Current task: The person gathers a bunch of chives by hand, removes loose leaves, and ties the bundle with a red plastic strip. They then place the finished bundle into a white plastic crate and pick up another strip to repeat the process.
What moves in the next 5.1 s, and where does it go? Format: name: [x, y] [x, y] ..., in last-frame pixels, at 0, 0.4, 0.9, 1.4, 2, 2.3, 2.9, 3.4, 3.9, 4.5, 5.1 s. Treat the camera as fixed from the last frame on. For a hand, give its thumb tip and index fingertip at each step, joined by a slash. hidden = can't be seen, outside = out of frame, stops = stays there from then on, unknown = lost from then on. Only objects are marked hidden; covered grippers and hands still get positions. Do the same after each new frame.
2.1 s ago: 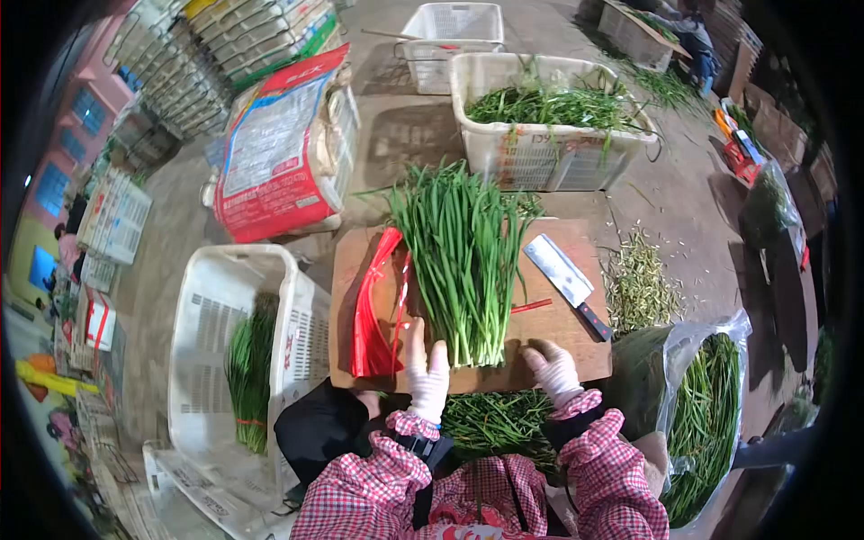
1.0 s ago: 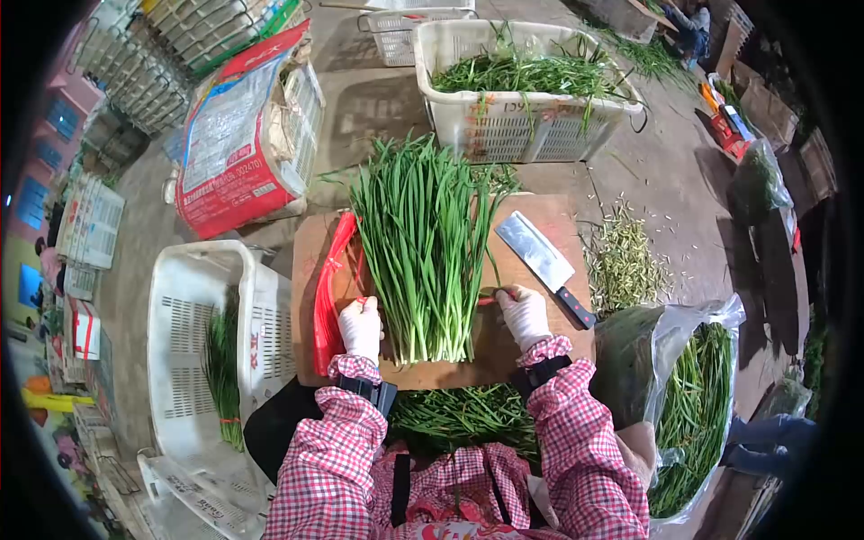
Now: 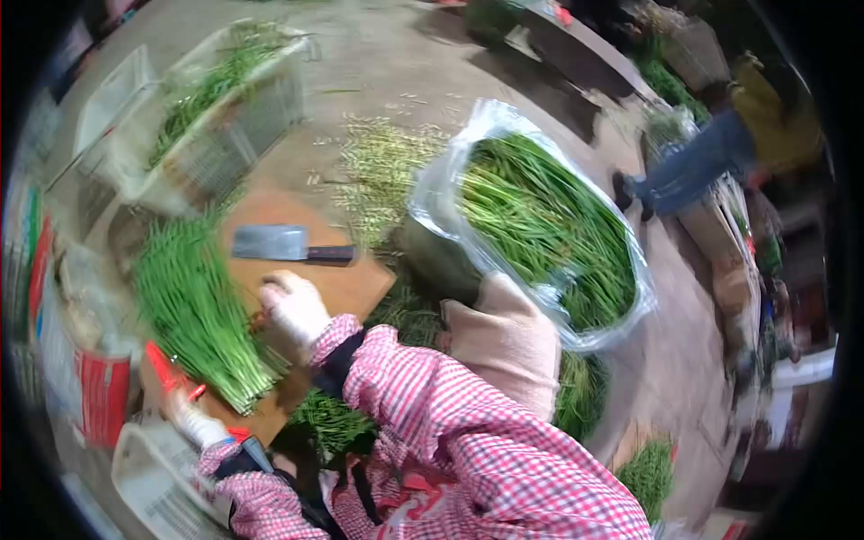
bunch of green chives: hidden [560, 374] [560, 374] [560, 374] [559, 369] [556, 366] [564, 399] [586, 423] [601, 435] [560, 401] [602, 304]
left hand: [175, 388]/[176, 386] [258, 343]/[230, 311] [598, 365]/[587, 352] [578, 383]/[565, 374] [567, 388]/[557, 381] [565, 387]/[555, 381] [578, 400]/[563, 383] [614, 440]/[620, 393] [642, 454]/[639, 402] [637, 409]/[645, 361] [535, 415]/[569, 346]
right hand: [263, 296]/[262, 286] [489, 463]/[463, 451] [579, 413]/[585, 402] [570, 380]/[599, 364] [557, 373]/[580, 356] [558, 372]/[572, 363] [594, 392]/[603, 383] [622, 420]/[630, 405] [652, 462]/[672, 404] [639, 425]/[604, 395] [578, 497]/[562, 449]

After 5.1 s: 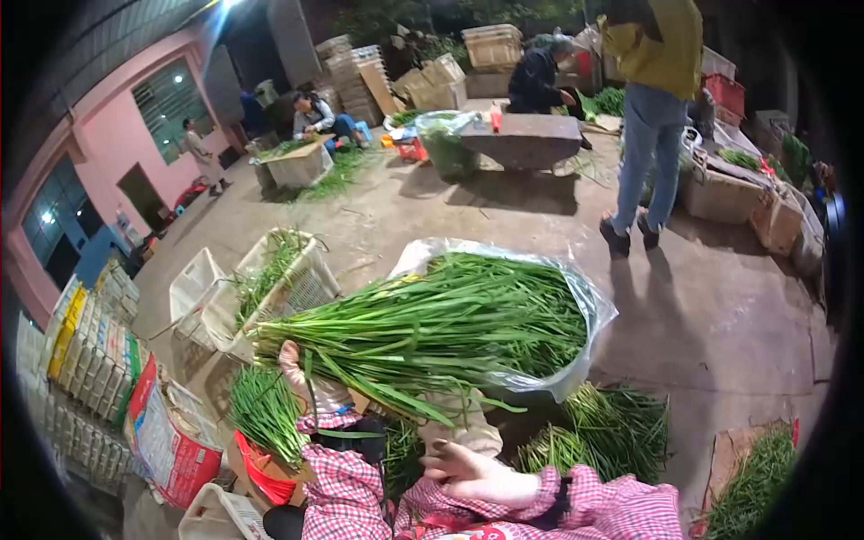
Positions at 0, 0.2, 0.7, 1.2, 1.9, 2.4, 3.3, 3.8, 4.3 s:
bunch of green chives: [412, 331] [367, 355] [409, 401] [346, 387] [247, 349] [246, 345] [237, 414] [251, 479] [238, 506]
left hand: [288, 342]/[297, 324] [271, 372]/[280, 348] [364, 482]/[363, 457] [304, 428]/[295, 387] [272, 366]/[269, 353] [282, 365]/[276, 357] [258, 437]/[245, 399] [205, 468]/[216, 449] [166, 521]/[172, 518]
right hand: [450, 486]/[436, 444] [406, 426]/[368, 408] [451, 365]/[425, 366] [348, 364]/[340, 363] [256, 363]/[248, 336] [260, 358]/[250, 337] [267, 438]/[251, 432] [325, 475]/[311, 462] [363, 448]/[367, 450]

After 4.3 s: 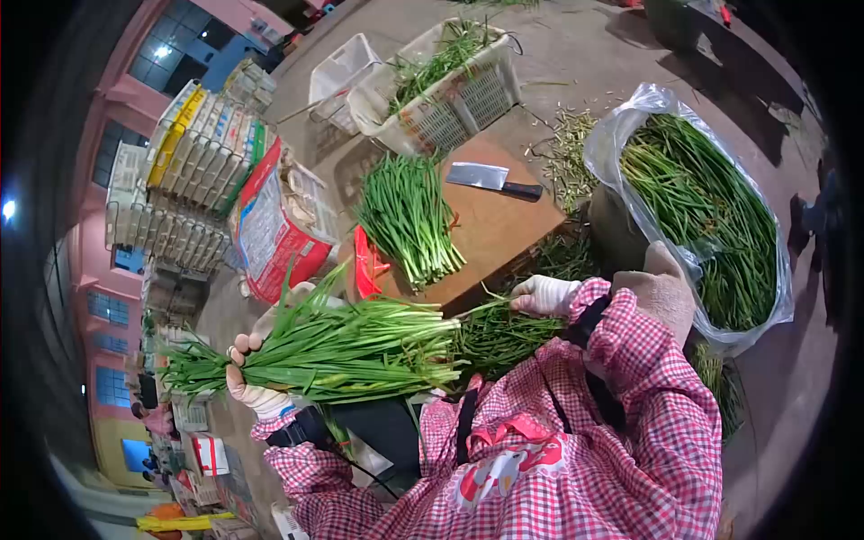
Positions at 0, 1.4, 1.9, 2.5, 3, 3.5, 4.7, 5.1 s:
bunch of green chives: [331, 351] [346, 408] [342, 433] [331, 389] [328, 358] [327, 346] [303, 343] [304, 335]
left hand: [228, 366]/[238, 362] [232, 474]/[240, 465] [261, 496]/[263, 483] [195, 368]/[207, 368] [222, 362]/[232, 355] [228, 355]/[239, 349] [208, 366]/[215, 352] [208, 371]/[207, 348]
right hand: [513, 305]/[515, 306] [457, 336]/[448, 341] [457, 314]/[436, 288] [422, 358]/[393, 372] [489, 373]/[490, 383] [538, 315]/[544, 323] [463, 396]/[481, 406] [555, 370]/[549, 341]

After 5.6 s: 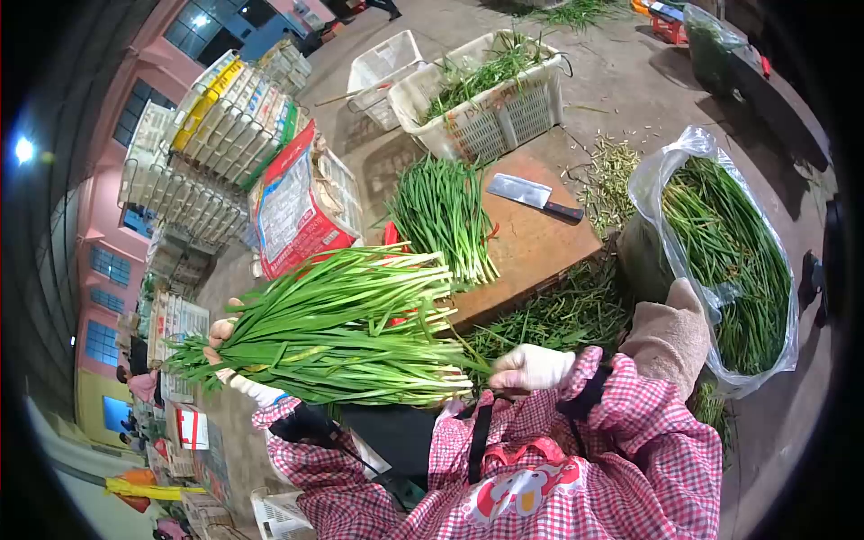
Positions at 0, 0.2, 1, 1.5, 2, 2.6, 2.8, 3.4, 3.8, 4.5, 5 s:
bunch of green chives: [331, 331] [335, 336] [337, 343] [325, 345] [343, 344] [343, 342] [344, 345] [365, 363] [355, 365] [372, 380] [381, 380]
left hand: [208, 342]/[228, 330] [215, 338]/[237, 326] [211, 358]/[228, 348] [202, 356]/[216, 344] [216, 352]/[235, 349] [218, 341]/[232, 344] [222, 343]/[237, 343] [230, 370]/[245, 371] [222, 371]/[232, 371] [237, 391]/[249, 390] [249, 395]/[261, 392]
right hand: [495, 383]/[504, 387] [556, 379]/[558, 373] [474, 364]/[463, 327] [547, 375]/[543, 348] [440, 332]/[433, 346] [560, 389]/[559, 369] [501, 368]/[502, 334] [489, 359]/[468, 354] [565, 368]/[556, 336] [473, 346]/[458, 346] [494, 345]/[476, 341]

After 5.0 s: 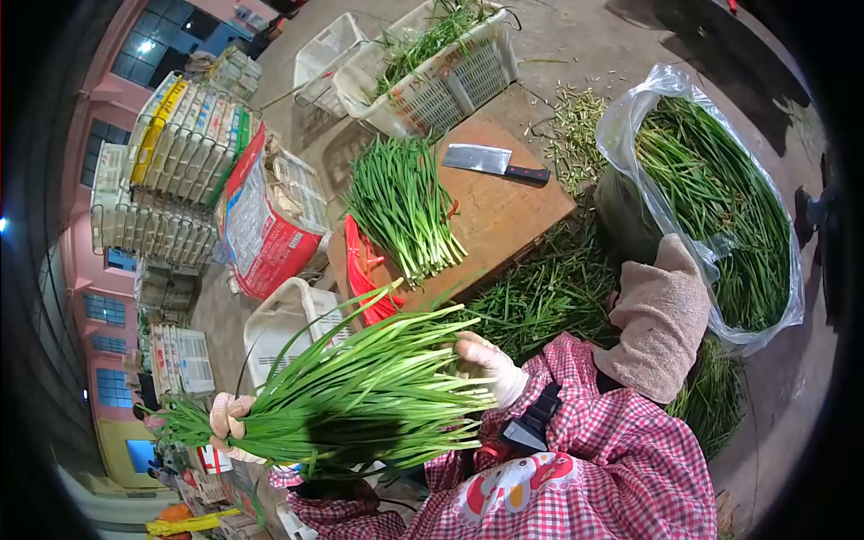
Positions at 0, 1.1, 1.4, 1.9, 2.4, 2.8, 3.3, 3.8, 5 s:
bunch of green chives: [344, 398] [317, 433] [331, 450] [354, 471] [323, 450] [284, 374] [290, 362] [291, 369] [308, 383]
left hand: [219, 436]/[230, 431] [192, 475]/[200, 466] [209, 504]/[207, 493] [229, 538]/[224, 524] [152, 458]/[163, 456] [159, 369]/[170, 360] [164, 376]/[174, 366] [167, 378]/[178, 370] [187, 378]/[204, 369]
right hand: [461, 342]/[443, 337] [561, 343]/[562, 313] [458, 400]/[432, 342] [500, 333]/[502, 322] [433, 410]/[402, 395] [515, 388]/[516, 397] [459, 401]/[448, 344] [503, 358]/[495, 328] [420, 380]/[422, 359]

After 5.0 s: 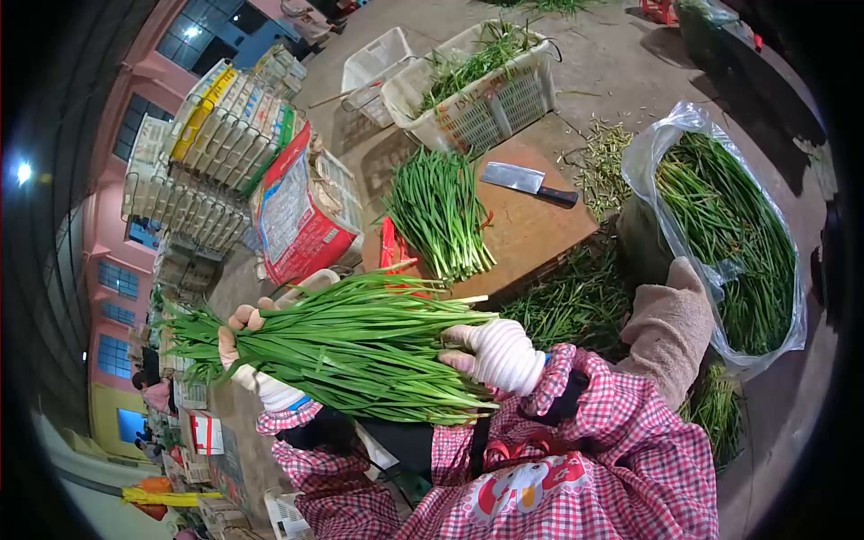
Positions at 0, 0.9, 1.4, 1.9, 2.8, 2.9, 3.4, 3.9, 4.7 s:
bunch of green chives: [344, 348] [349, 341] [362, 345] [386, 358] [288, 333] [301, 314] [448, 261] [417, 312] [371, 350]
left hand: [225, 328]/[247, 320] [234, 340]/[247, 339] [249, 342]/[263, 348] [241, 354]/[253, 359] [225, 281]/[235, 282] [273, 268]/[289, 271] [495, 272]/[479, 246] [442, 344]/[451, 281] [258, 339]/[276, 338]
right hand: [449, 358]/[452, 341] [500, 332]/[497, 316] [498, 320]/[482, 332] [524, 302]/[509, 294] [561, 340]/[554, 279] [521, 364]/[522, 265] [451, 330]/[475, 260] [447, 377]/[417, 341] [541, 318]/[542, 320]

